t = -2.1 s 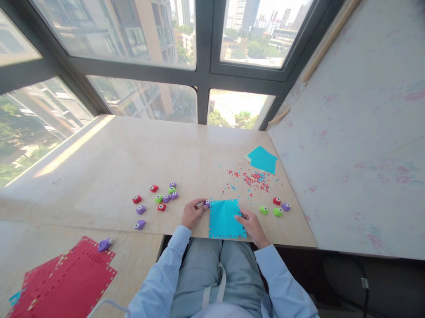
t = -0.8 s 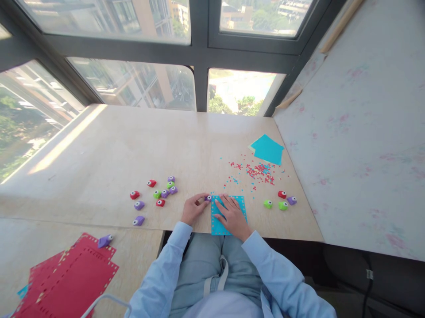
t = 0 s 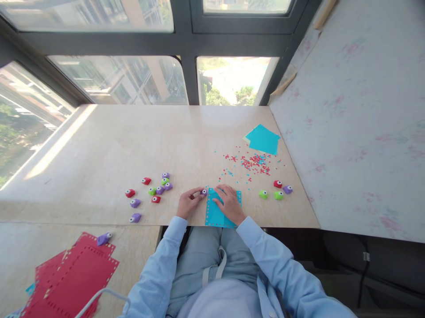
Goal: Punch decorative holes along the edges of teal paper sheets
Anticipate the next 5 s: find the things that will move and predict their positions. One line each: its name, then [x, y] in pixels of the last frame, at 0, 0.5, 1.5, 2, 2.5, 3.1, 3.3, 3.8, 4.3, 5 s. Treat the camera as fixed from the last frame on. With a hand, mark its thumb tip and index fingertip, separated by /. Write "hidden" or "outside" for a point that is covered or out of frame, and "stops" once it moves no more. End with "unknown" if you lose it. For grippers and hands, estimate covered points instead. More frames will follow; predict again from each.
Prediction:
right hand: [214, 198]/[212, 190] [212, 197]/[215, 193] [214, 194]/[210, 190] [214, 193]/[211, 188] [211, 190]/[208, 186] [213, 191]/[209, 184] [222, 201]/[217, 191] [219, 207]/[216, 194] [217, 206]/[213, 194] [218, 204]/[215, 192]

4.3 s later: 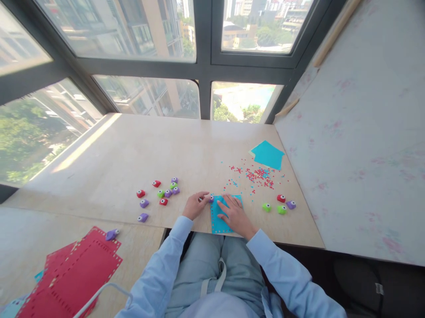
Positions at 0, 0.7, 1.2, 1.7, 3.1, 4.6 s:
purple craft punch: [210, 199] [213, 196] [215, 194] [214, 195] [214, 195] [199, 198]
left hand: [210, 197]/[210, 194] [213, 194]/[206, 199] [215, 194]/[206, 200] [215, 195]/[206, 201] [216, 195]/[203, 198] [207, 193]/[196, 197]
right hand: [220, 214]/[217, 202] [222, 211]/[220, 200] [232, 219]/[228, 208] [231, 218]/[228, 207] [236, 214]/[233, 203] [241, 211]/[237, 203]

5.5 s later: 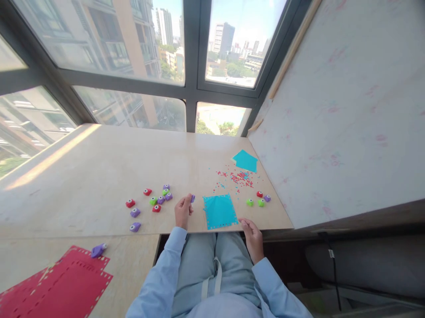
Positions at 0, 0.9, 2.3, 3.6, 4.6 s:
teal paper sheet with punched edges: [220, 211] [220, 211] [222, 210] [231, 216] [226, 207]
purple craft punch: [192, 199] [257, 211] [257, 207] stops
left hand: [192, 194]/[193, 202] [226, 221]/[225, 214] [217, 228]/[216, 224] [215, 209]/[214, 207] [210, 203]/[210, 208]
right hand: [243, 221]/[239, 220] [253, 212]/[254, 209] [232, 221]/[230, 221] [248, 221]/[246, 223] [242, 209]/[242, 208]

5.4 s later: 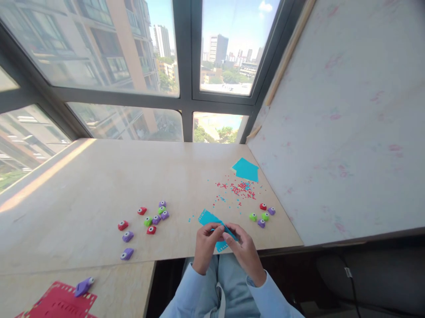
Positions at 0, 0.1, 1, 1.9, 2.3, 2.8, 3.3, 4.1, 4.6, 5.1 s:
teal paper sheet with punched edges: [218, 228] [221, 227] [242, 234] [258, 254] [250, 237] [236, 235] [109, 309] outside stops
purple craft punch: [84, 286] [84, 286] [84, 286] [84, 286] [84, 286] [84, 286] [84, 286] [90, 280] [93, 277] [106, 257]
left hand: [224, 226]/[224, 228] [226, 227]/[226, 229] [243, 232]/[245, 236] [221, 204]/[219, 205] [220, 223]/[218, 218] [219, 246]/[224, 238] [107, 314]/[120, 305] unknown
right hand: [225, 232]/[223, 225] [229, 231]/[225, 226] [252, 230]/[246, 230] [277, 245]/[272, 242] [266, 231]/[261, 231] [247, 232]/[238, 236] [248, 227]/[243, 230] unknown

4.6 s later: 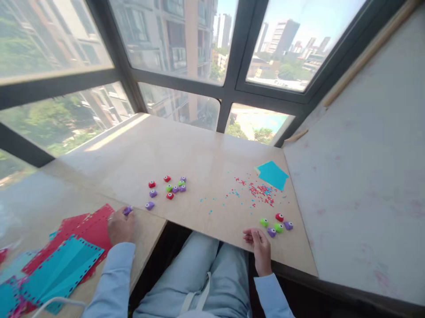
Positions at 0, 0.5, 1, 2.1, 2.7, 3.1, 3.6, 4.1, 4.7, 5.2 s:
purple craft punch: [127, 211] [137, 202] [141, 201] stops
plain teal paper sheet: [273, 175] [273, 175] [273, 175] [273, 173] [276, 182] [230, 203] [184, 219] [188, 208] [207, 207] [237, 199]
left hand: [133, 212]/[130, 209] [138, 203]/[136, 203] [141, 203]/[138, 200] [205, 208]/[205, 207] [210, 205]/[210, 204] [198, 210]/[193, 204] [177, 213]/[176, 211] [179, 202]/[178, 208] [199, 202]/[197, 208] [230, 194]/[229, 199]
right hand: [253, 228]/[247, 232] [253, 228]/[247, 233] [265, 222]/[259, 227] [281, 184]/[281, 185] [287, 199]/[286, 201] [246, 217]/[245, 220] [199, 229]/[198, 234] [203, 231]/[195, 235] [217, 249]/[212, 253] [223, 249]/[220, 251]

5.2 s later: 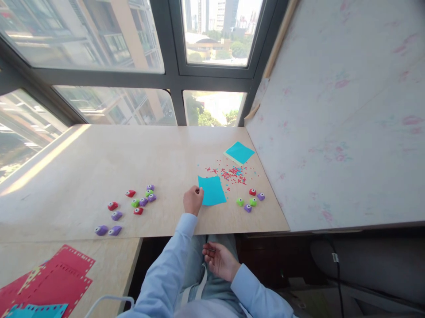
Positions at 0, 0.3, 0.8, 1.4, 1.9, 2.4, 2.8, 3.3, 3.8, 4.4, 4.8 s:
plain teal paper sheet: [211, 191] [218, 181] [183, 179] [211, 173] [200, 165] [216, 164] [191, 166] [202, 169] [205, 167] [218, 163] [213, 159]
left hand: [202, 188]/[202, 193] [210, 180]/[210, 184] [174, 176]/[174, 177] [202, 168]/[202, 170] [195, 162]/[194, 164] [210, 166]/[209, 170] [184, 163]/[184, 166] [196, 164]/[196, 168] [200, 162]/[200, 166] [212, 156]/[211, 159] [207, 153]/[206, 158]
right hand: [209, 242]/[205, 247] [217, 242]/[214, 245] [215, 241]/[212, 244] [217, 240]/[214, 243] [223, 240]/[219, 243] [220, 239]/[217, 242] [220, 240]/[216, 241] [217, 237]/[215, 239] [218, 236]/[215, 239] [217, 235]/[214, 239] [223, 240]/[221, 236]

